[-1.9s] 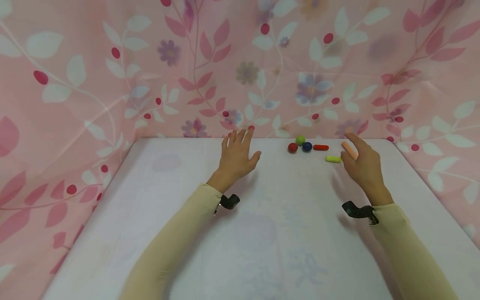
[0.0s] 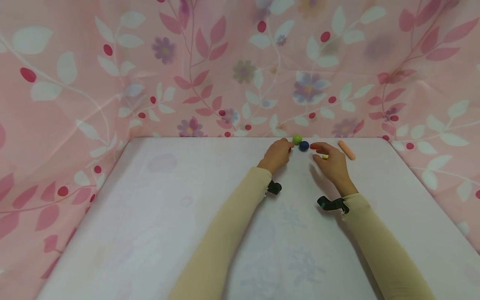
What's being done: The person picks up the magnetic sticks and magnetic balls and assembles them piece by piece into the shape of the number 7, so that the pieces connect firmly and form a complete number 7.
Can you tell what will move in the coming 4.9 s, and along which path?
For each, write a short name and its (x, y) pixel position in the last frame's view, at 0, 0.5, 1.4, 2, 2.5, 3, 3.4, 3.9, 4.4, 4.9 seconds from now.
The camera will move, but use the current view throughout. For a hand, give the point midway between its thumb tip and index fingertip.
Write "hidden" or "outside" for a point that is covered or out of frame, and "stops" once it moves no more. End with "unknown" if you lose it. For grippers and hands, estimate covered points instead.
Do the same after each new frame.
red magnetic ball: (290, 149) (289, 149) (283, 145) (267, 150) (251, 157) (235, 170) (227, 179) stops
left hand: (291, 151) (290, 149) (284, 145) (268, 150) (252, 157) (235, 171) (227, 180) stops
right hand: (313, 150) (313, 151) (307, 147) (291, 149) (279, 158) (268, 168) (254, 180) (247, 188) (246, 192) (247, 192)

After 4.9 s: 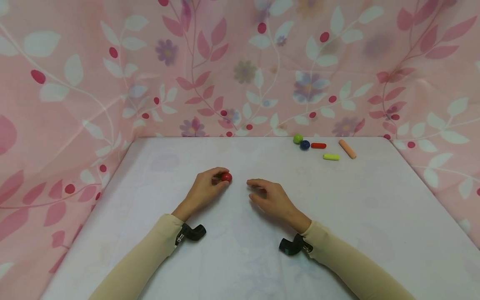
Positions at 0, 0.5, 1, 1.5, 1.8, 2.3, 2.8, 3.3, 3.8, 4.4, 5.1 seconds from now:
red magnetic ball: (227, 178) (233, 176) (238, 175) stops
left hand: (226, 178) (232, 177) (237, 176) stops
right hand: (247, 190) (248, 189) (253, 186) (272, 170) (283, 161) (296, 155) (307, 148) (315, 144) (322, 138) (323, 141) (320, 147)

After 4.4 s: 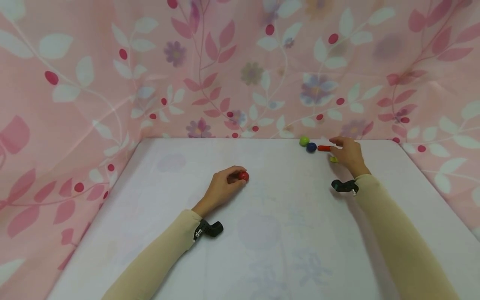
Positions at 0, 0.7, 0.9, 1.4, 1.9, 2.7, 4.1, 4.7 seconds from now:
red magnetic stick: (325, 148) (324, 148) (325, 148) (328, 145) (325, 143) (313, 147) (287, 162) (275, 166)
right hand: (331, 143) (327, 150) (327, 150) (330, 146) (329, 144) (316, 147) (291, 164) (277, 167)

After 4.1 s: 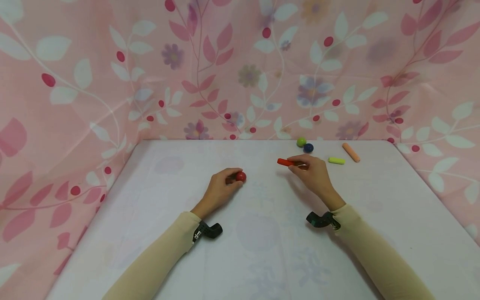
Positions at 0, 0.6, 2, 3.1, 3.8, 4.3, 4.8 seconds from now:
red magnetic stick: (285, 163) (273, 167) (258, 175) (256, 177) stops
right hand: (288, 164) (275, 168) (260, 177) (257, 178) stops

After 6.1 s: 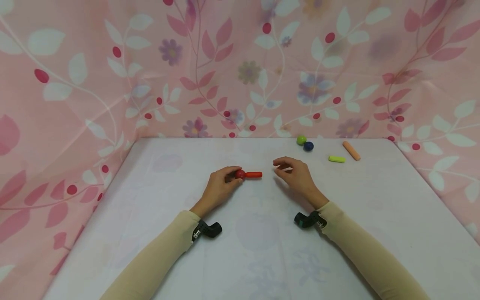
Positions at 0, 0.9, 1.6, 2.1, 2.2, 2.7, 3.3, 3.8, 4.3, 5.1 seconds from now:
right hand: (273, 167) (293, 154) (307, 144) (311, 143) (311, 143) (309, 144) stops

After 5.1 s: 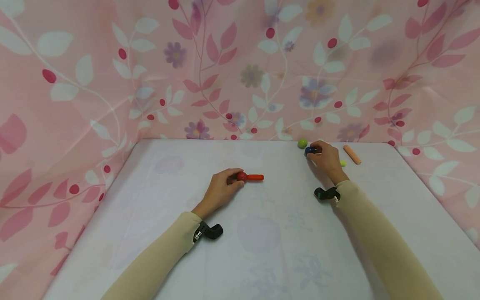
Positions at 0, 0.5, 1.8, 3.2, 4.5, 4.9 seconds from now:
dark blue magnetic ball: (309, 151) (308, 152) (294, 158) (283, 168) (274, 173) (272, 174)
right hand: (309, 150) (308, 151) (294, 158) (282, 168) (273, 175) (271, 176)

